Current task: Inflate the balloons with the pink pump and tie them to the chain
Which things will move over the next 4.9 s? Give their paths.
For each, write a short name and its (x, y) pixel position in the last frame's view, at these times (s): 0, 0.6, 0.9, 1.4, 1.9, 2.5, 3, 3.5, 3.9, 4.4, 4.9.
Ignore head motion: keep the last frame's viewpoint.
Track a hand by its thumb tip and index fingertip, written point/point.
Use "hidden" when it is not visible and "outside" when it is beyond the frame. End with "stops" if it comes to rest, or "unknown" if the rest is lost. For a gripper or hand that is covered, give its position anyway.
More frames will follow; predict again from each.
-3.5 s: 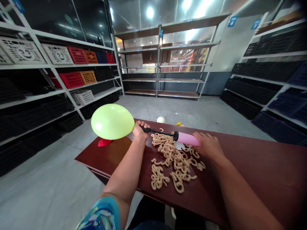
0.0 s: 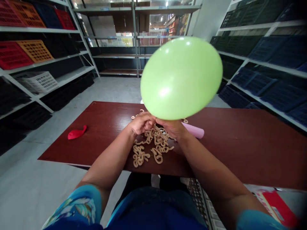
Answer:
light green balloon: (181, 79) (120, 79) (146, 81) (179, 85) (155, 81) (164, 88) (153, 92) (175, 86) (163, 88) (153, 98) (155, 98)
short beige chain piece: hidden (159, 118) (161, 117) (158, 119) (162, 115) (144, 111) (151, 115) stops
left hand: (154, 114)/(151, 116) (134, 102)/(136, 104) (137, 104)/(140, 106) (155, 111)/(157, 115) (151, 110)/(152, 115) (150, 111)/(148, 116) (147, 108)/(145, 114) (153, 114)/(149, 117) (147, 110)/(146, 116) (148, 112)/(149, 119) (150, 111)/(150, 120)
right hand: (156, 119)/(154, 111) (162, 117)/(160, 118) (164, 113)/(161, 115) (158, 119)/(158, 122) (165, 114)/(162, 113) (131, 96)/(129, 83) (155, 113)/(152, 115) unknown

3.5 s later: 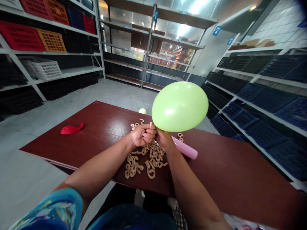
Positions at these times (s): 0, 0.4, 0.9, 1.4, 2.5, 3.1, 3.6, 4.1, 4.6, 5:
light green balloon: (180, 107) (168, 105) (157, 111) (159, 112) (157, 109) (159, 109) (158, 107) (157, 105) (155, 104) (148, 109)
short beige chain piece: (153, 128) (151, 127) (152, 127) (153, 128) (156, 130) (153, 127) (153, 127) (155, 128) (157, 132) (159, 134)
left hand: (155, 126)/(151, 128) (149, 121)/(148, 126) (150, 123)/(149, 130) (152, 123)/(150, 131) (155, 126)/(154, 132) (152, 126)/(152, 131) (152, 124)/(151, 130) (153, 125)/(153, 130) (156, 129)/(153, 133) (160, 135)/(152, 138)

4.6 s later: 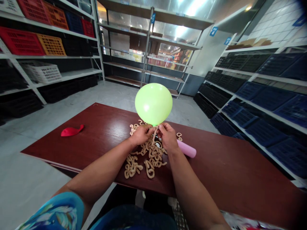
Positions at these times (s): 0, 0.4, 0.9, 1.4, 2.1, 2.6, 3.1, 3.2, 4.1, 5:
light green balloon: (153, 104) (146, 109) (156, 111) (153, 102) hidden hidden hidden hidden hidden hidden
red balloon: (71, 132) (71, 132) (71, 132) (71, 132) (112, 135) (142, 137) (160, 126) (153, 128) (125, 117) (128, 117)
pink hand pump: (182, 147) (182, 147) (182, 147) (182, 147) (182, 147) (182, 147) (182, 147) (182, 147) (172, 141) (160, 140)
short beige chain piece: (155, 132) (158, 133) (156, 128) (141, 113) hidden hidden hidden hidden hidden hidden
left hand: (155, 129)/(152, 133) (158, 135)/(151, 138) (155, 124)/(155, 129) (138, 114)/(135, 112) (87, 126)/(88, 126) (151, 130)/(149, 117) (153, 118)/(161, 135) (151, 118)/(160, 129) (133, 114)/(131, 114) (138, 118)/(135, 115)
right hand: (159, 125)/(160, 127) (161, 124)/(161, 127) (161, 125)/(162, 125) (155, 129)/(155, 124) (157, 128)/(157, 125) (154, 131)/(151, 126) (162, 126)/(160, 126) (156, 130)/(154, 131) (174, 148)/(176, 140) (162, 147)/(166, 138)

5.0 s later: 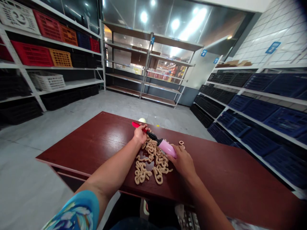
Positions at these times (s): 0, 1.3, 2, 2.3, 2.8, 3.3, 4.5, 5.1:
red balloon: (136, 125) (123, 125) (126, 120) (116, 117) (122, 117) (109, 116) (114, 117) (108, 114)
pink hand pump: (166, 147) (163, 138) (160, 139) (163, 139) (161, 140) (166, 141) stops
left hand: (145, 126)/(142, 124) (136, 117)/(136, 117) (143, 121)/(142, 118) (134, 119)/(133, 115) (142, 120)/(141, 117) (131, 119)/(130, 115) (136, 120)/(135, 117) (132, 118)/(131, 115)
right hand: (168, 153)/(171, 145) (171, 145)/(171, 141) (164, 147)/(168, 143) (169, 147)/(171, 143) (166, 149)/(169, 144) (172, 149)/(174, 145) (171, 149)/(173, 144) (171, 147)/(172, 144)

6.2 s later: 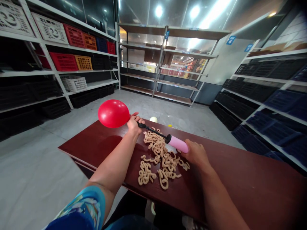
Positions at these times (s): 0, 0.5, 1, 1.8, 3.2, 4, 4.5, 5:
red balloon: (114, 114) (126, 112) (115, 116) (113, 112) (121, 113) (123, 114) (113, 111) (119, 109)
pink hand pump: (175, 142) (168, 140) (173, 142) (175, 142) (168, 140) (169, 142) (174, 142) (169, 140)
left hand: (138, 117)/(137, 114) (148, 119)/(148, 117) (140, 118)/(139, 115) (138, 117)/(137, 114) (147, 120)/(147, 118) (149, 122)/(148, 119) (140, 118)/(139, 116) (145, 119)/(145, 116)
right hand: (183, 151)/(185, 147) (176, 149)/(178, 146) (181, 151)/(183, 146) (183, 150)/(186, 146) (175, 149)/(177, 145) (175, 149)/(177, 146) (183, 150)/(185, 146) (176, 148)/(178, 145)

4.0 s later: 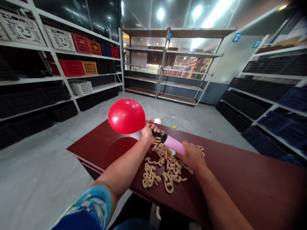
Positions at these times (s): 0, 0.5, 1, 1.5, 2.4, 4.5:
red balloon: (127, 116) (117, 114) (123, 111) (118, 116) (125, 115) (217, 126)
pink hand pump: (173, 144) (179, 144) (173, 142) (174, 143) (174, 143) (219, 169)
left hand: (153, 123)/(152, 121) (144, 120)/(143, 118) (149, 121)/(148, 118) (146, 120)/(145, 118) (152, 123)/(151, 121) (189, 153)/(185, 156)
right hand: (180, 151)/(182, 148) (189, 152)/(190, 148) (181, 150)/(183, 147) (184, 151)/(186, 148) (181, 152)/(184, 148) (184, 143)/(180, 143)

